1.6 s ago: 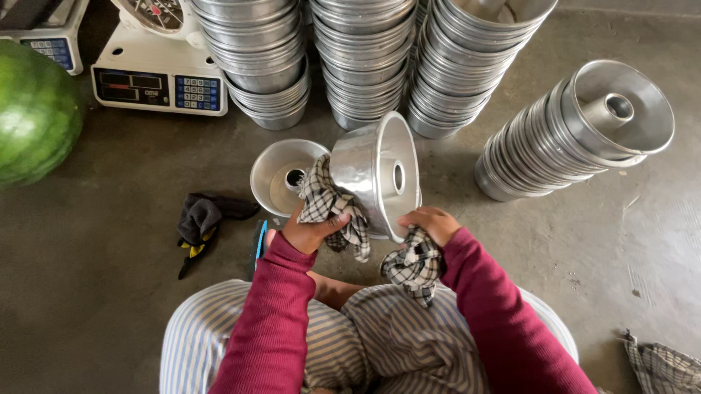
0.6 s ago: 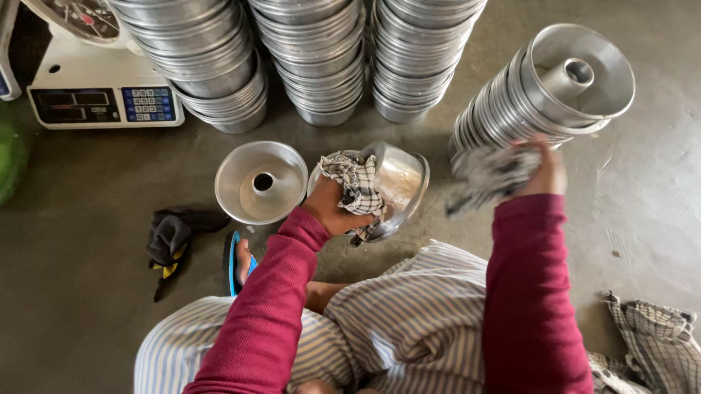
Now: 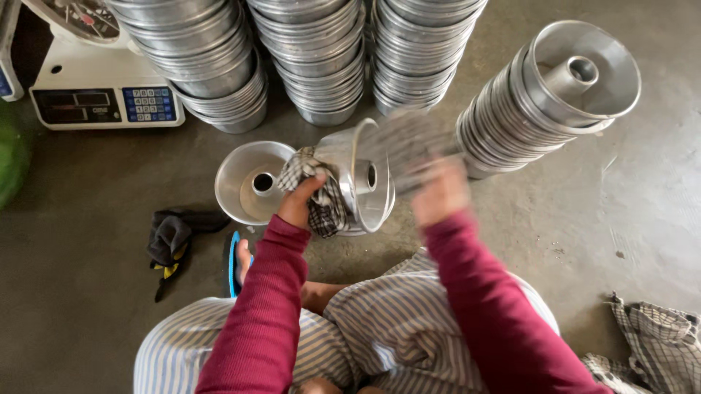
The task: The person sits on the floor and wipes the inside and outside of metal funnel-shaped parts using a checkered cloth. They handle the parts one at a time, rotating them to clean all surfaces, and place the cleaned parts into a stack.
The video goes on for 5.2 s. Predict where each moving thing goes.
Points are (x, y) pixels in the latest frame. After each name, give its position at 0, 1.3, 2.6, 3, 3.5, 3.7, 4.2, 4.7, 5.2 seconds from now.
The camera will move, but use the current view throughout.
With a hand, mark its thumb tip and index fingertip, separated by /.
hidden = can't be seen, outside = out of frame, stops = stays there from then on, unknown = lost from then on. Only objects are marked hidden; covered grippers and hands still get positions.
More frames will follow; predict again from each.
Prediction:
aluminum tube cake pan: (353, 175) (353, 204) (395, 223) (383, 205) (378, 205) (404, 210) (360, 213) (334, 181) (380, 183)
black-and-white checkered cloth: (314, 192) (316, 194) (350, 235) (336, 217) (329, 222) (358, 225) (307, 217) (287, 205) (302, 192)
black-and-white checkered cloth: (411, 148) (394, 173) hidden hidden hidden hidden (398, 214) (371, 187) (451, 231)
left hand: (317, 178)/(324, 174) (337, 196)/(342, 184) (372, 269)/(363, 226) (364, 231)/(357, 204) (356, 221)/(356, 206) (383, 249)/(377, 220) (327, 214)/(323, 197) (309, 196)/(304, 197) (342, 184)/(340, 179)
right hand: (423, 170)/(412, 153) (343, 210)/(344, 189) (355, 209)/(350, 187) (352, 213)/(351, 186) (352, 212)/(351, 184) (364, 203)/(359, 188) (386, 186)/(387, 168) (349, 229)/(339, 217) (440, 181)/(444, 166)

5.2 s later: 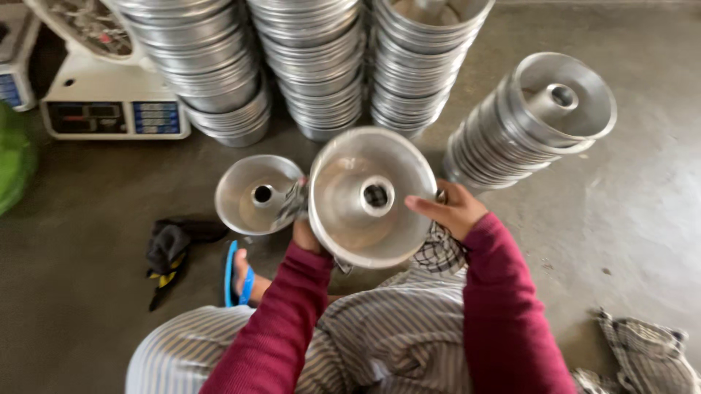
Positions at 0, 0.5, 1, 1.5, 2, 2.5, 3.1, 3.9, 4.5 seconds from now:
aluminum tube cake pan: (372, 197) (623, 76) (571, 93) (565, 97) hidden hidden hidden hidden hidden
aluminum tube cake pan: (316, 190) (316, 190) (316, 190) (331, 195) (322, 200) (322, 202) (323, 206) (321, 191) (322, 196)
black-and-white checkered cloth: (296, 205) (417, 166) (247, 207) (285, 198) (282, 192) (288, 193) (289, 193) (283, 193) (286, 188)
black-and-white checkered cloth: (440, 243) (549, 156) (501, 171) (396, 214) (393, 221) stops
left hand: (335, 197)/(333, 192) (404, 169)/(406, 166) (276, 203)/(285, 199) (309, 200)/(302, 195) (309, 201)/(297, 197) (310, 210)/(302, 205) (311, 208)/(300, 205) (312, 203)/(299, 201) (310, 199)/(302, 197)
right hand: (430, 195)/(434, 180) (612, 114)/(599, 125) (523, 139)/(516, 143) (385, 194)/(394, 183) (379, 200)/(395, 197) (379, 200)/(396, 193) (387, 198)/(395, 195) (387, 189)/(395, 176) (380, 202)/(389, 195)

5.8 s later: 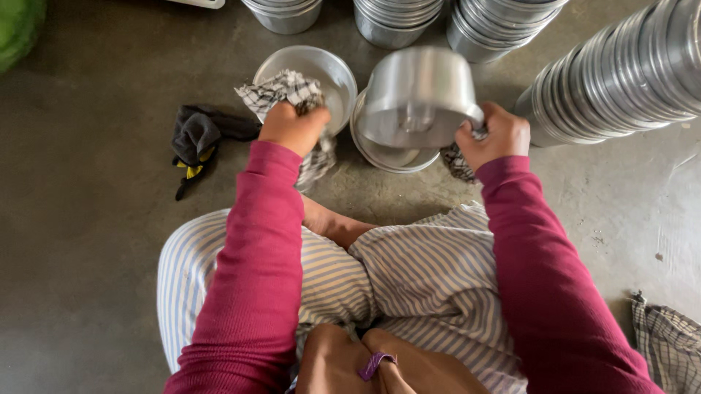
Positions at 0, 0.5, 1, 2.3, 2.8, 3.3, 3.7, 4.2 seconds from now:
aluminum tube cake pan: (419, 98) (428, 94) (403, 107) (434, 134) (427, 133) (413, 135) (434, 150) (444, 144)
black-and-white checkered cloth: (290, 107) (331, 92) (322, 98) (380, 162) (381, 156) (370, 142) (380, 160) (396, 163)
black-and-white checkered cloth: (460, 156) (466, 178) (494, 152) hidden hidden hidden hidden hidden
left hand: (320, 113)/(315, 120) (351, 105)/(351, 110) (333, 97)/(350, 93) (408, 164)/(396, 135) (410, 158)/(398, 130) (394, 137)/(392, 125) (403, 164)/(404, 134) (418, 165)/(424, 133)
right hand: (465, 125)/(473, 116) (465, 135)/(456, 136) (526, 97)/(513, 99) (426, 112)/(415, 96) (419, 110)/(406, 99) (417, 109)/(396, 104) (421, 108)/(401, 103) (431, 105)/(413, 101)

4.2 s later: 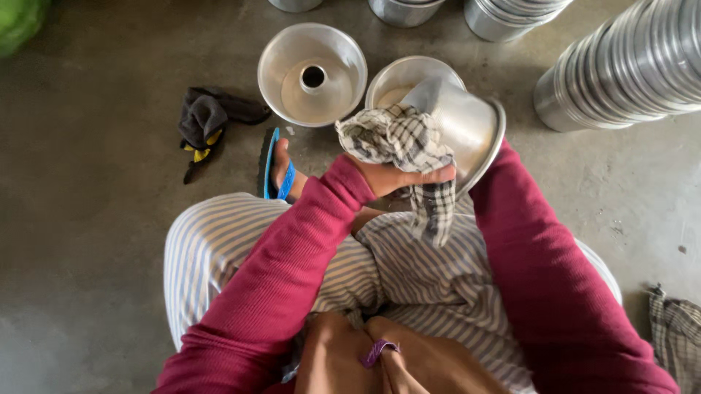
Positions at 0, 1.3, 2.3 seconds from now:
aluminum tube cake pan: (455, 134) (414, 115) (410, 123)
black-and-white checkered cloth: (403, 153) (364, 123) (356, 133)
left hand: (427, 155)/(434, 121) (400, 112)/(407, 109) (390, 125)/(396, 121)
right hand: (441, 92)/(423, 88) (422, 131)/(417, 102) (406, 141)/(401, 109)

